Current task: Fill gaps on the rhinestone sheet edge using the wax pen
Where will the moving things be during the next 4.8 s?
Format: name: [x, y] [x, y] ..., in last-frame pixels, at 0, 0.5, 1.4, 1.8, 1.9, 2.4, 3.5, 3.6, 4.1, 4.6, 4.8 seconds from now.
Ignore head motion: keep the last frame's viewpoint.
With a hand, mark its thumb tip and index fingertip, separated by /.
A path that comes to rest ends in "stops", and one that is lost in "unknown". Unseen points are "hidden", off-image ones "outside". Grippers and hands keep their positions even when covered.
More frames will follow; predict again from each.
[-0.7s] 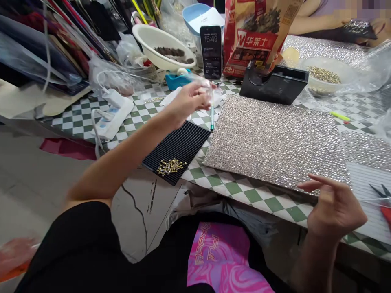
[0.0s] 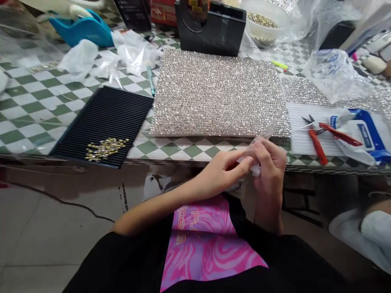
clear plastic glue cone: [257, 153] [277, 159] [278, 159] [274, 156] [274, 156] [272, 156] [272, 153] [269, 147] [258, 141] [256, 139] [254, 137]
left hand: [265, 162]/[243, 175] [271, 172]/[258, 181] [281, 182]/[274, 195] [281, 181]/[277, 194] [281, 181]/[278, 194] [280, 182]/[280, 191] [272, 164]/[266, 181] [271, 162]/[264, 181] [255, 166]/[256, 154] [254, 153]/[246, 147] [256, 151]/[249, 150]
right hand: [254, 143]/[256, 163] [278, 147]/[272, 152] [271, 143]/[267, 149] [265, 141]/[264, 149] stops

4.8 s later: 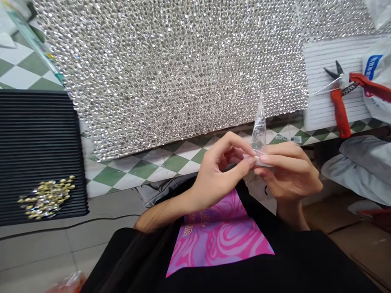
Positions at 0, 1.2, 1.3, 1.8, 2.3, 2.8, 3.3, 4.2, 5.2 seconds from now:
clear plastic glue cone: [259, 134] [285, 139] [291, 136] [296, 132] [300, 137] [295, 118] [290, 122] [297, 125] [313, 183]
left hand: [266, 162]/[253, 158] [280, 165]/[279, 159] [284, 162]/[281, 158] [300, 142]/[282, 143] [300, 137]/[277, 139] [275, 165]/[278, 172] [274, 168]/[277, 175] [276, 155]/[280, 159] [365, 204]/[298, 182]

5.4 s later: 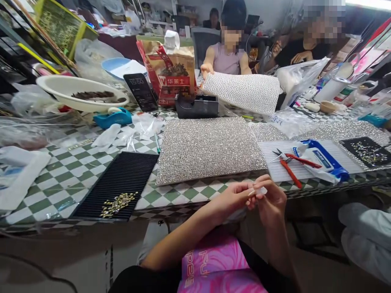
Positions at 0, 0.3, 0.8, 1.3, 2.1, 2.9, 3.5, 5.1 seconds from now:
clear plastic glue cone: [260, 191] [267, 179] [259, 171] [253, 171] [254, 170] [253, 169] [252, 171] [132, 139]
left hand: [266, 189]/[258, 198] [244, 185]/[247, 187] [237, 190]/[241, 192] [239, 191]/[241, 193] [238, 192]/[240, 195] [237, 194]/[240, 197] [237, 194]/[240, 197] [139, 137]/[138, 133]
right hand: [256, 195]/[254, 190] [262, 179]/[264, 181] [254, 173]/[257, 172] [249, 170]/[250, 172] [251, 168]/[253, 173] stops

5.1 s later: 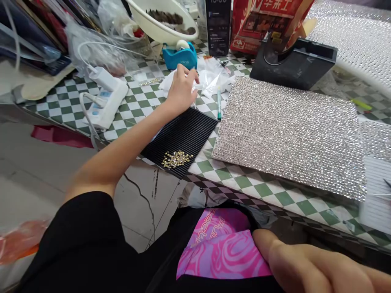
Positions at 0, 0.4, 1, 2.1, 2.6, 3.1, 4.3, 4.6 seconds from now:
green wax pen with yellow tip: [219, 104] [219, 108] [238, 145] [200, 175] [208, 173] [211, 174] [372, 229] [363, 226]
left hand: [201, 88]/[202, 82] [218, 105]/[222, 102] [223, 168]/[230, 166] [211, 190]/[212, 186] unknown

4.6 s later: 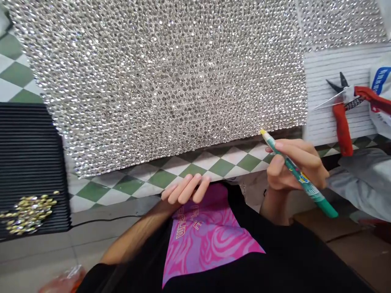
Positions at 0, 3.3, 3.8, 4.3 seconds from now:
green wax pen with yellow tip: [299, 175] [342, 158] [335, 156] [328, 157]
left hand: [204, 181]/[203, 183] [208, 187]/[196, 181] [200, 197]/[207, 201] unknown
right hand: [274, 154]/[275, 146] [330, 147]/[357, 138] [327, 143]/[344, 135] [322, 145]/[326, 135]

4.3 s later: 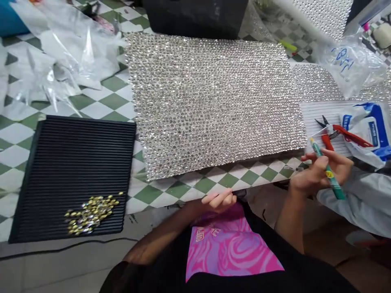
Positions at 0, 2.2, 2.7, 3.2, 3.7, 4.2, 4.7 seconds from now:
green wax pen with yellow tip: [327, 168] [237, 193] [242, 190] [232, 189] [238, 202] [253, 215] [257, 196]
right hand: [321, 160]/[323, 154] [227, 185]/[227, 185] [228, 180]/[222, 183] [227, 183]/[217, 180] [241, 205]/[233, 206] [238, 216]/[239, 225] [251, 199]/[251, 203]

